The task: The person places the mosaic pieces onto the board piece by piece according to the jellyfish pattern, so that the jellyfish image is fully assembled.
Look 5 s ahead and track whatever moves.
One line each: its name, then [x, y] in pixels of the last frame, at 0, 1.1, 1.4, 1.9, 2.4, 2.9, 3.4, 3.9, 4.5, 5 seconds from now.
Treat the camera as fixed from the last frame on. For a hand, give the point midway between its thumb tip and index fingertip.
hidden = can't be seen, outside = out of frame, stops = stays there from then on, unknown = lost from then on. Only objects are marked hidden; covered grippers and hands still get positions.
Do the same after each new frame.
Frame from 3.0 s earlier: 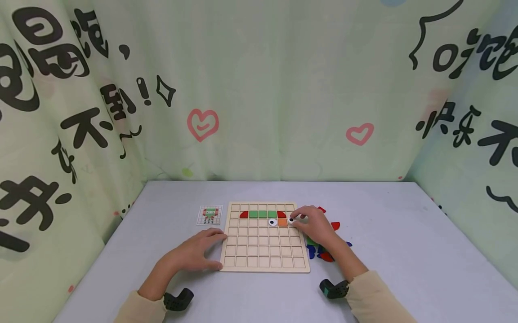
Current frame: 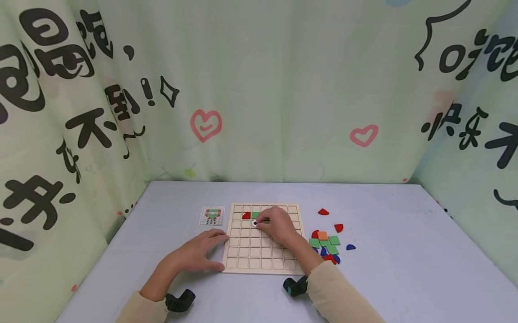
orange square tile: [322, 235] [322, 235] [322, 235] [322, 235] [322, 235] [322, 235] [320, 232] [307, 230] [288, 227] [276, 225]
right hand: [263, 223] [277, 221] [284, 222] [300, 220] [316, 223] [325, 233] [326, 232] [313, 229] [295, 226] [284, 224]

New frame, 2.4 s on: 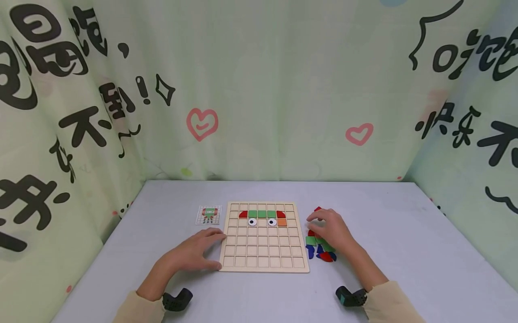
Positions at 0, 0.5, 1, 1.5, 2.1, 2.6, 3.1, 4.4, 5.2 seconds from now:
orange square tile: [318, 233] [318, 233] [316, 230] [304, 228] [285, 225] [273, 224] [262, 223] [243, 222] [243, 221]
right hand: [313, 221] [322, 230] [322, 229] [310, 227] [292, 224] [281, 222] [271, 221] [251, 220] [251, 220]

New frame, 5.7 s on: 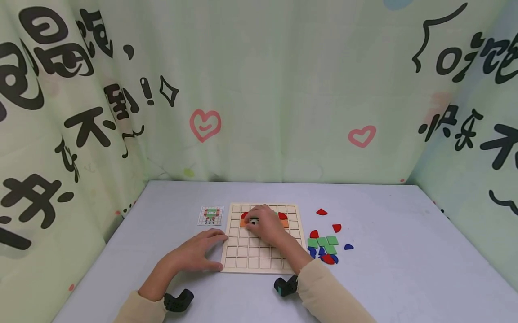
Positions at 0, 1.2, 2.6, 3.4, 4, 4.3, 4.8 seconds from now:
red quarter-circle tile: [314, 234] hidden [310, 228] [307, 226] [294, 227] [286, 227] [273, 229]
right hand: [252, 222] [287, 221] [315, 227] [313, 225] [301, 226] [293, 226] [280, 228]

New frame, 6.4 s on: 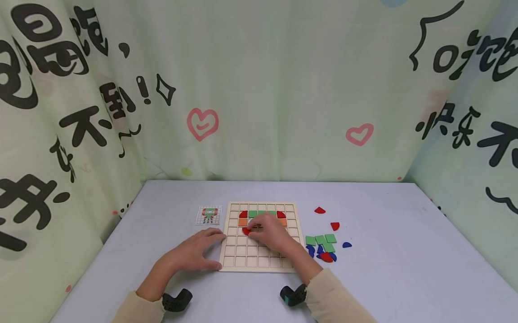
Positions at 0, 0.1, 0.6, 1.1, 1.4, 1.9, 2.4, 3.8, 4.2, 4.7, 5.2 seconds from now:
right hand: [255, 230] [255, 230] [250, 229] [251, 230] [254, 228] [262, 227] [273, 227] [312, 232] [317, 238] [316, 239] [314, 232]

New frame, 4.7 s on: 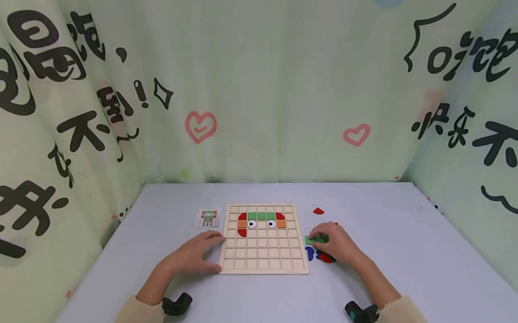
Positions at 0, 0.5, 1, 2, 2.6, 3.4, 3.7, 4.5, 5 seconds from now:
green square tile: [309, 240] [307, 232] [286, 232] [261, 233] [253, 233] stops
right hand: [315, 239] [313, 233] [293, 231] [268, 233] [262, 233] [260, 233] [264, 230] [291, 227] [308, 227]

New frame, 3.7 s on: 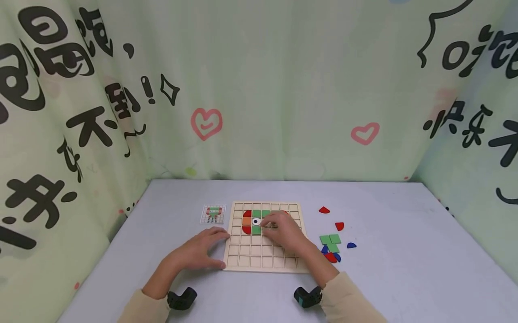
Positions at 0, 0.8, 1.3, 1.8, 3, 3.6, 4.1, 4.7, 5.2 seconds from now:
green square tile: [335, 239] [335, 239] hidden hidden [335, 239] [332, 237] [322, 235] [308, 234] [295, 232]
right hand: [268, 228] [296, 226] [313, 226] [330, 232] [341, 239] [338, 236] [329, 234] [315, 232] [302, 231]

